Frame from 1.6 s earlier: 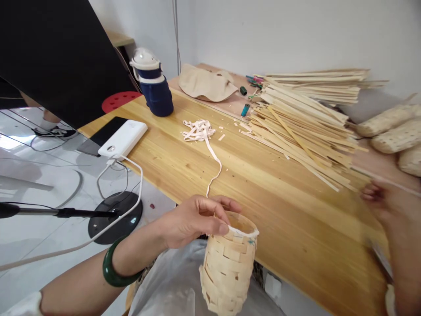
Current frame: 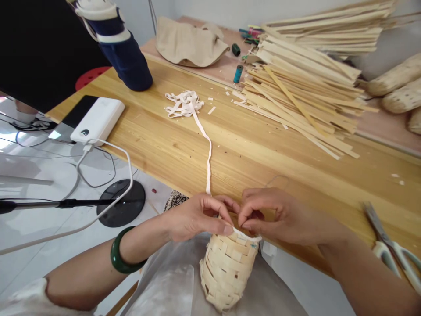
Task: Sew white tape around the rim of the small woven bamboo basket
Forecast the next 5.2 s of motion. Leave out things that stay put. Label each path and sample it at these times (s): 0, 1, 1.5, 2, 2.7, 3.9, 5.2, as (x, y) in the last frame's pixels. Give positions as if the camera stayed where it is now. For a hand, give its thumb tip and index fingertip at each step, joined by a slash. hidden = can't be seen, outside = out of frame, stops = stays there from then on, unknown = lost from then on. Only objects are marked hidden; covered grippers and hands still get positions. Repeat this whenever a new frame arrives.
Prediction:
small woven bamboo basket: (228, 263) (222, 190) (183, 136) (214, 166) (235, 210) (242, 226) (243, 232)
white fabric tape: (206, 136) (194, 116) (185, 111) (193, 113) (208, 124) (208, 128) (209, 130)
sewing needle with green thread: (239, 225) hidden hidden hidden (251, 183) (255, 199) (252, 203)
left hand: (238, 235)/(233, 232) (229, 164)/(225, 171) (188, 137)/(189, 144) (223, 154)/(222, 161) (246, 188)/(252, 187) (240, 213)/(232, 198) (234, 197)/(245, 207)

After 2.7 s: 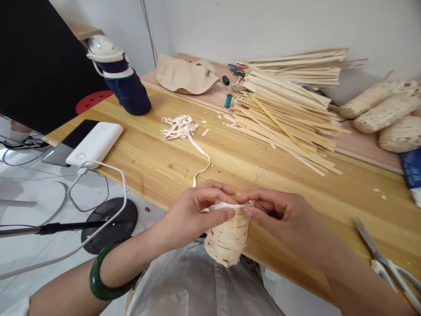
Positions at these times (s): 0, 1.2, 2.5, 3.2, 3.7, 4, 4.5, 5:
small woven bamboo basket: (227, 234) (235, 251) (236, 258) (234, 262) (234, 261) (234, 261) (224, 276) (218, 307)
white fabric tape: (200, 150) (201, 152) (201, 154) (201, 155) (202, 154) (202, 154) (203, 157) (201, 162)
sewing needle with green thread: (242, 205) (247, 221) (245, 225) (241, 228) (240, 227) (240, 227) (237, 260) (232, 269)
left hand: (237, 211)/(242, 210) (232, 237)/(225, 221) (226, 220)/(237, 230) (240, 225)/(229, 240) (238, 232)/(236, 236) (240, 238)/(236, 235) (231, 266)/(234, 267) (229, 278)/(229, 278)
right hand: (241, 207)/(237, 215) (246, 221)/(246, 236) (244, 229)/(245, 244) (241, 230)/(243, 246) (239, 230)/(242, 245) (239, 230)/(243, 245) (239, 263)/(241, 281) (231, 274)/(234, 287)

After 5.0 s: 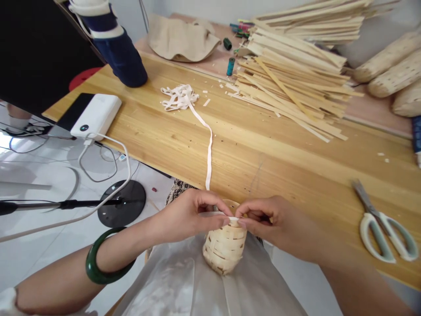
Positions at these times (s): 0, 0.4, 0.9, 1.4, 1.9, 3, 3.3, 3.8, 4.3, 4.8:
small woven bamboo basket: (224, 243) (226, 243) (231, 231) (229, 211) (229, 204) (233, 200) (232, 199) (228, 156) (233, 154) (238, 174)
white fabric tape: (205, 124) (204, 126) (205, 123) (203, 118) (201, 116) (204, 114) (204, 114) (203, 109) (206, 108) (207, 106)
sewing needle with green thread: (237, 217) (253, 195) (242, 203) (244, 182) (241, 180) (245, 177) (245, 178) (252, 173) (251, 158) (282, 95)
left hand: (234, 221)/(234, 224) (233, 223)/(232, 226) (233, 210)/(233, 212) (229, 188)/(228, 193) (229, 183)/(227, 188) (233, 181)/(227, 188) (233, 181)/(229, 189) (233, 175)/(238, 183) (240, 176)/(241, 179) (238, 168)/(238, 173)
right hand: (236, 220)/(238, 230) (260, 199)/(254, 203) (248, 199)/(243, 207) (259, 190)/(245, 188) (256, 191)/(245, 187) (273, 196)/(246, 182) (278, 195)/(250, 186) (264, 177)/(255, 184) (261, 162)/(257, 168) (292, 80)/(291, 89)

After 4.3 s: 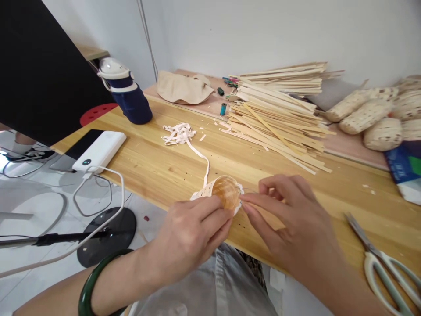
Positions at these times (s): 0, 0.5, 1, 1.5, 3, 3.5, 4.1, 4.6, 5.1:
small woven bamboo basket: (224, 194) (229, 215) (212, 222) (215, 233) (226, 252) (233, 256) (238, 261) (236, 250) (234, 228)
white fabric tape: (199, 154) (200, 152) (190, 151) (192, 150) (196, 153) (196, 153) (197, 154) stops
sewing needle with green thread: (240, 198) (263, 144) hidden hidden (234, 210) (235, 213) (237, 217) (236, 208) (223, 181)
left hand: (230, 218)/(232, 220) (228, 210)/(229, 213) (203, 189)/(197, 195) (212, 196)/(205, 200) (229, 219)/(228, 215) (231, 219)/(230, 217) (233, 222)/(233, 220) (234, 215)/(232, 216) (230, 198)/(227, 201)
right hand: (249, 203)/(246, 209) (268, 134)/(269, 140) unknown

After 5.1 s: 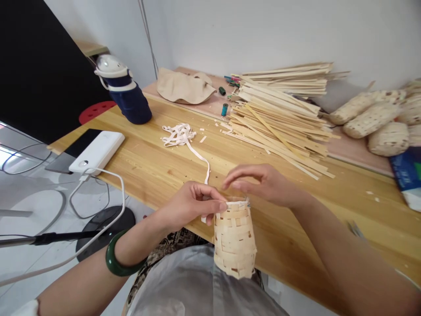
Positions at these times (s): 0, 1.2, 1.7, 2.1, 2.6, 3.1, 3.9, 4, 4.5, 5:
small woven bamboo basket: (234, 239) (211, 167) (183, 163) (214, 196) (221, 212) (223, 217) (221, 216) (222, 218) (215, 202) (212, 176)
white fabric tape: (200, 156) (186, 145) (180, 142) (184, 150) (184, 153) (183, 151) (186, 153) stops
sewing needle with green thread: (224, 188) hidden hidden hidden (226, 182) (226, 184) (227, 187) (228, 188) (230, 191) (232, 193)
left hand: (231, 207)/(228, 209) (213, 161)/(215, 167) (178, 151)/(179, 156) (207, 172)/(203, 179) (219, 187)/(214, 191) (220, 189)/(215, 192) (221, 191)/(217, 194) (221, 191)/(217, 196) (220, 194)/(223, 200) (218, 191)/(222, 196)

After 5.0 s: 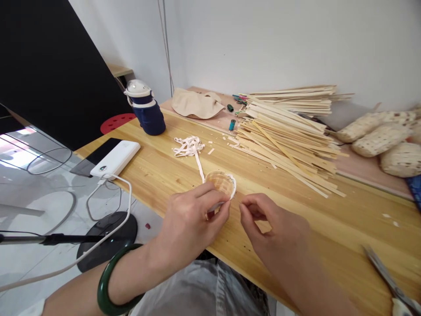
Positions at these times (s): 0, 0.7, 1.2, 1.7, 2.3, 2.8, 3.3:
small woven bamboo basket: (220, 187) (227, 191) (230, 214) (231, 239) (222, 237) (225, 238) (218, 236)
sewing needle with green thread: (239, 205) (237, 201) (285, 140) (267, 166) (244, 199) (240, 202) (248, 207)
left hand: (225, 201)/(229, 207) (236, 213)/(234, 219) (234, 208)/(235, 213) (232, 203)/(224, 209) (209, 191)/(202, 200) (215, 196)/(207, 204) (215, 194)/(205, 201)
right hand: (247, 207)/(245, 212) (245, 200)/(242, 208) (285, 133)/(289, 146) (321, 147)/(331, 166) (245, 202)/(241, 203) (245, 208)/(240, 208) (254, 212)/(253, 215)

